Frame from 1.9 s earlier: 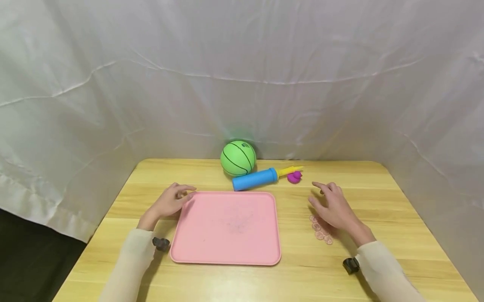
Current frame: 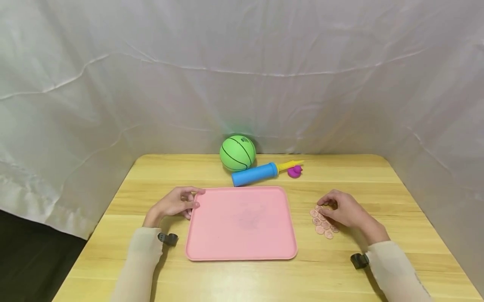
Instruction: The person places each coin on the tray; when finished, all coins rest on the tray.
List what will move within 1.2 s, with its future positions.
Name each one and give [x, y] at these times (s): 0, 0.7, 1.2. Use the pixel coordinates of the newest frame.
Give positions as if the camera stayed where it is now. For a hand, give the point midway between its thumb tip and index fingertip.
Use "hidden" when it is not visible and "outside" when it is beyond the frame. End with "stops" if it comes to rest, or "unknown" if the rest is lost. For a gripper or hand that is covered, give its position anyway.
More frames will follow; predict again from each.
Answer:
pink plastic tray: [241, 222] [257, 223] [258, 223]
left hand: [203, 199] [217, 198] [218, 198]

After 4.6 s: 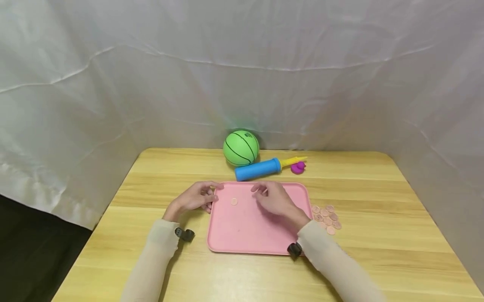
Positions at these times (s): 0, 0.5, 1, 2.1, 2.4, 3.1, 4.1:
copper coin: [330, 208] [330, 208] [330, 208] [330, 208] [330, 208] [330, 205] [295, 200]
right hand: [255, 193] [288, 193] [316, 192] [327, 204] [324, 203] [326, 201] [297, 197]

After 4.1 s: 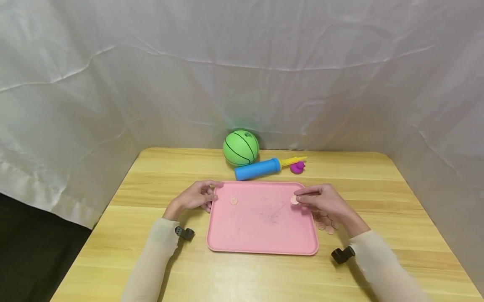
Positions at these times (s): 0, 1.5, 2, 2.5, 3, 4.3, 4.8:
copper coin: [294, 200] [243, 199] stops
right hand: [297, 196] [243, 196] [243, 198] [256, 187] [274, 189] [309, 195] [315, 204]

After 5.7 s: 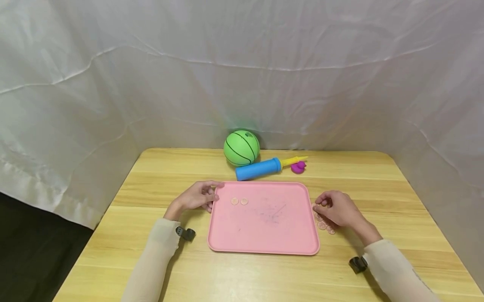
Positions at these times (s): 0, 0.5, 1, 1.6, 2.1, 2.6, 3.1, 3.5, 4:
copper coin: [315, 206] [314, 203] [305, 197] [277, 194] [261, 198] [255, 201] stops
right hand: [316, 206] [315, 204] [306, 196] [279, 193] [262, 196] [254, 200] [257, 199] [257, 199] [265, 195]

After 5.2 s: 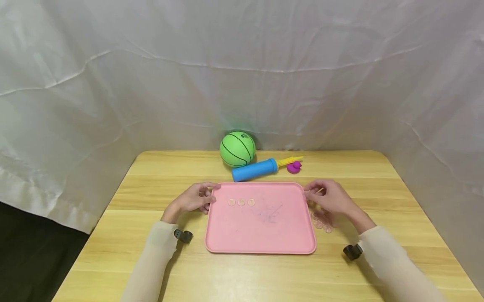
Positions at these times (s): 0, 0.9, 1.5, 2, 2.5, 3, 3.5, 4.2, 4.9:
copper coin: hidden [320, 211] [319, 207] [319, 205] [295, 197] [275, 196] [264, 199] [262, 201] [261, 202]
right hand: [307, 194] [319, 209] [318, 206] [319, 204] [297, 194] [277, 195] [267, 197] [264, 199] [284, 189]

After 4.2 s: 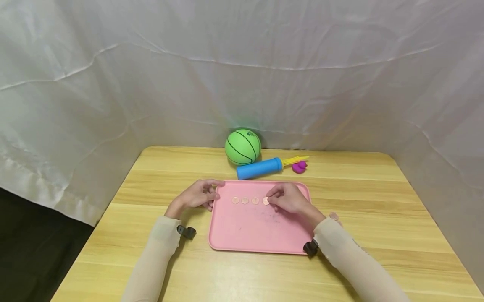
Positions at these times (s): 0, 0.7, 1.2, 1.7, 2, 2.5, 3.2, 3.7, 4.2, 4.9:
copper coin: [333, 230] [333, 230] [333, 230] [333, 230] [333, 230] [332, 230] [329, 230] [317, 212] [298, 200] [278, 201]
right hand: [269, 199] [289, 189] [308, 202] [324, 222] [332, 228] [334, 231] [331, 230] [319, 210] [303, 198] [281, 199]

